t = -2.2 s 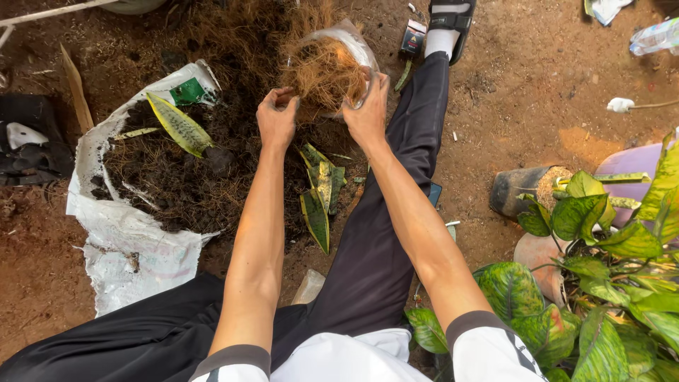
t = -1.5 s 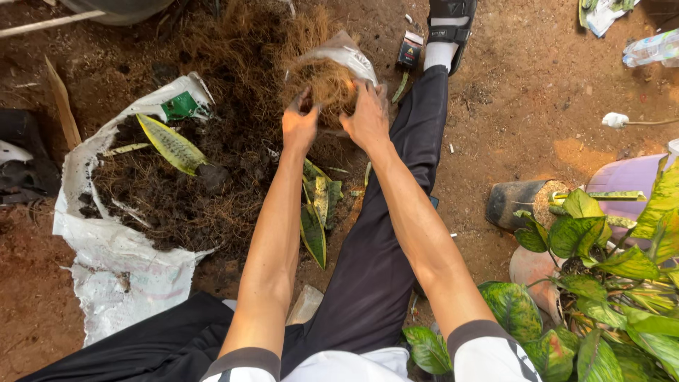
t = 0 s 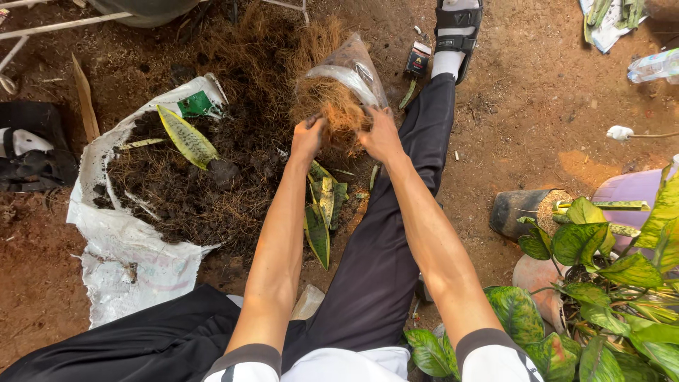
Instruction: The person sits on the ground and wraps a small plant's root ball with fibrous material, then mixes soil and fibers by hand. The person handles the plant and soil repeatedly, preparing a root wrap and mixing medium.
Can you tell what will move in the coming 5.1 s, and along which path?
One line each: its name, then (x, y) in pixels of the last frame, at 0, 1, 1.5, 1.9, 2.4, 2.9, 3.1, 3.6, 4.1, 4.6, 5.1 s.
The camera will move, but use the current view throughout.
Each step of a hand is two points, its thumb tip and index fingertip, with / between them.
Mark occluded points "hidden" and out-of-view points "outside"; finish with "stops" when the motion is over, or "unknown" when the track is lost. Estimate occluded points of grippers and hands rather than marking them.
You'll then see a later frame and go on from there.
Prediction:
handful of coconut fiber: (339, 115) (340, 121) (344, 119) (344, 117) (345, 112) (345, 110) (340, 111) (314, 116) (314, 130) (309, 144) (310, 143)
left hand: (328, 117)/(325, 112) (336, 131)/(331, 120) (322, 127)/(315, 119) (332, 125)/(326, 116) (345, 131)/(328, 111) (339, 122)/(325, 103) (334, 124)/(321, 107) (299, 127)/(291, 112) (303, 131)/(292, 117) (312, 155)/(291, 132) (297, 150)/(274, 142)
right hand: (358, 134)/(361, 116) (354, 121)/(358, 106) (370, 118)/(374, 108) (349, 135)/(376, 107) (355, 127)/(359, 114) (356, 128)/(361, 112) (343, 139)/(354, 112) (327, 132)/(329, 117) (326, 142)/(323, 137) (316, 166)/(320, 150) (329, 146)/(333, 132)

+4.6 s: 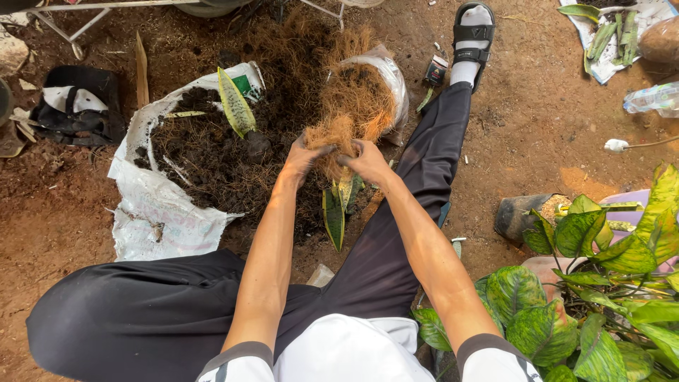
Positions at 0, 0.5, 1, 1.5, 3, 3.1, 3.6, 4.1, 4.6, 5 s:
handful of coconut fiber: (333, 140) (333, 141) (331, 145) (311, 143) (299, 146) (301, 145) (306, 138) (295, 140) (296, 144) (298, 144)
left hand: (336, 149)/(317, 131) (321, 146)/(299, 139) (319, 141)/(303, 136) (291, 126)/(274, 132) (271, 124)/(276, 123) (276, 128)/(277, 126) (320, 144)/(291, 129) (294, 132)/(270, 128) (296, 137)/(275, 135) (297, 142)/(267, 142)
right hand: (339, 159)/(343, 147) (352, 143)/(355, 132) (348, 146)/(364, 130) (336, 161)/(347, 146) (330, 161)/(334, 151) (326, 154)/(336, 140) (329, 161)/(336, 153) (322, 170)/(328, 161) (327, 172)/(329, 166) (329, 173)/(331, 166)

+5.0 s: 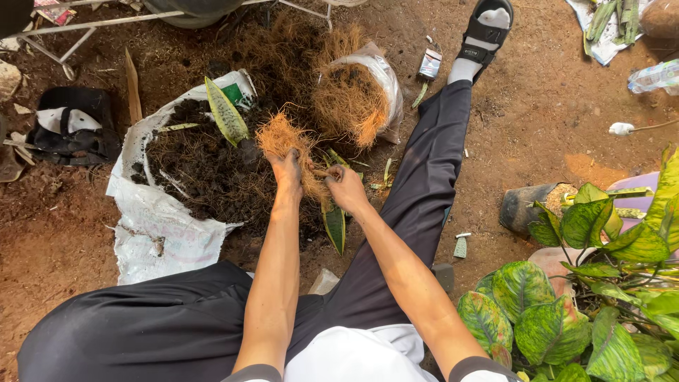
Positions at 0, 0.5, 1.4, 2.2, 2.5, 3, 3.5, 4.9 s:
handful of coconut fiber: (295, 151) (290, 150) (307, 147) (310, 142) (313, 145) (308, 143) (325, 155) (333, 156)
left hand: (294, 148)/(265, 151) (289, 147)/(267, 149) (308, 148)/(307, 138) (305, 144)/(311, 142) (308, 153)/(317, 154) (291, 145)/(305, 145) (312, 146)/(324, 148) (318, 151)/(325, 148)
right hand: (327, 177)/(329, 170) (328, 178)/(327, 174) (320, 187)/(320, 174) (326, 179)/(320, 179) (327, 179)/(331, 190) (326, 173)/(325, 168) (332, 152)/(327, 154) (348, 140)/(372, 129)

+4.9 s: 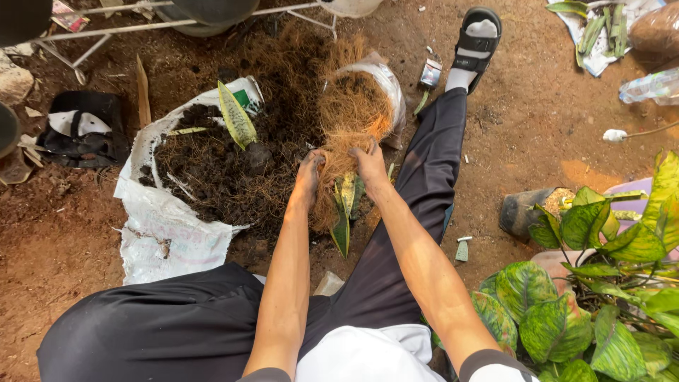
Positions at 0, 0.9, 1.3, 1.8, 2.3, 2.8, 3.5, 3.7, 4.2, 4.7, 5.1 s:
handful of coconut fiber: (336, 162) (329, 166) (323, 174) (320, 173) (320, 174) (316, 168) (314, 166) (321, 161) (321, 166) (328, 166) (326, 170)
left hand: (321, 157)/(328, 155) (312, 167)/(310, 163) (306, 169)/(313, 169) (305, 170)/(303, 165) (312, 177)/(312, 176) (303, 176)/(302, 173) (317, 179)/(310, 166) (322, 174)/(312, 165) (324, 179)/(314, 166) (325, 180)/(318, 172) (328, 187)/(306, 170)
right hand: (351, 147)/(374, 136) (346, 153)/(352, 145) (334, 161)/(348, 145) (337, 155)/(350, 143) (333, 155)/(341, 143) (332, 149)/(334, 138) (314, 175)/(317, 157) (323, 166)/(328, 147) (321, 177)/(334, 152) (338, 160)/(339, 154) (335, 165)/(334, 161)

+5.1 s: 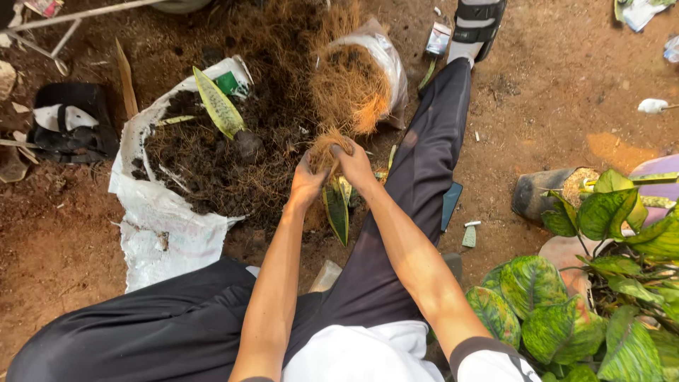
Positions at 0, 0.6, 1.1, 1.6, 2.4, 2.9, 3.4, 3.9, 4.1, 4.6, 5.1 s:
handful of coconut fiber: (327, 152) (328, 149) (328, 157) (328, 157) (344, 162) (340, 160) (348, 147) (340, 137) (337, 143) (360, 151) (359, 145)
left hand: (328, 169)/(306, 152) (325, 166)/(310, 151) (331, 160)/(308, 149) (338, 172)/(326, 164) (344, 162)/(347, 178) (326, 150)/(344, 156) (343, 158)/(344, 169) (339, 147)/(334, 161) (342, 149)/(336, 163) (355, 162)/(348, 176) (355, 161)/(355, 172)
right hand: (335, 146)/(335, 142) (335, 141)/(331, 144) (335, 141)/(330, 140) (333, 140)/(322, 149) (366, 126)/(352, 133) (384, 117)/(359, 133) (399, 93)/(367, 112) (394, 100)/(360, 102) (360, 115)/(342, 103) (369, 112)/(361, 123) (382, 101)/(369, 123)

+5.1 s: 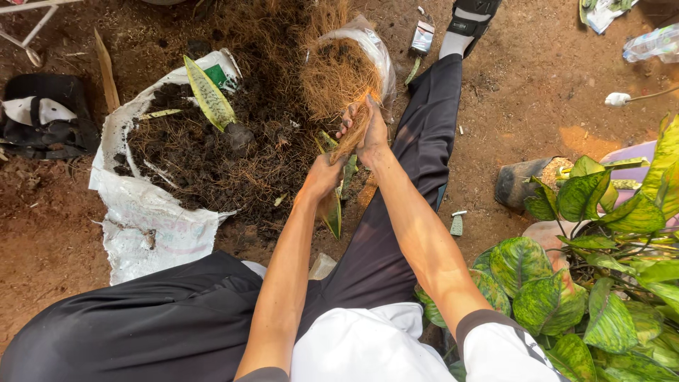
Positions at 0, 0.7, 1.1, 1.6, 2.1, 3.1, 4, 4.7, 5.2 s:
handful of coconut fiber: (348, 141) (346, 132) (300, 138) (304, 124) (308, 129) (296, 123) (298, 131) (321, 135) (328, 133)
left hand: (344, 157)/(345, 168) (339, 149)/(339, 165) (295, 137)/(313, 143) (316, 136)/(321, 143) (317, 135)/(316, 151) (306, 135)/(307, 147) (308, 142)/(311, 151) (335, 167)/(311, 155) (333, 161)/(329, 166)
right hand: (371, 97)/(358, 118) (377, 93)/(352, 101) (327, 153)/(327, 136) (311, 184)/(315, 175) (311, 187)/(308, 184) (315, 183)/(321, 166) (324, 153)/(314, 148) (312, 123)/(314, 126) (312, 119)/(317, 131)

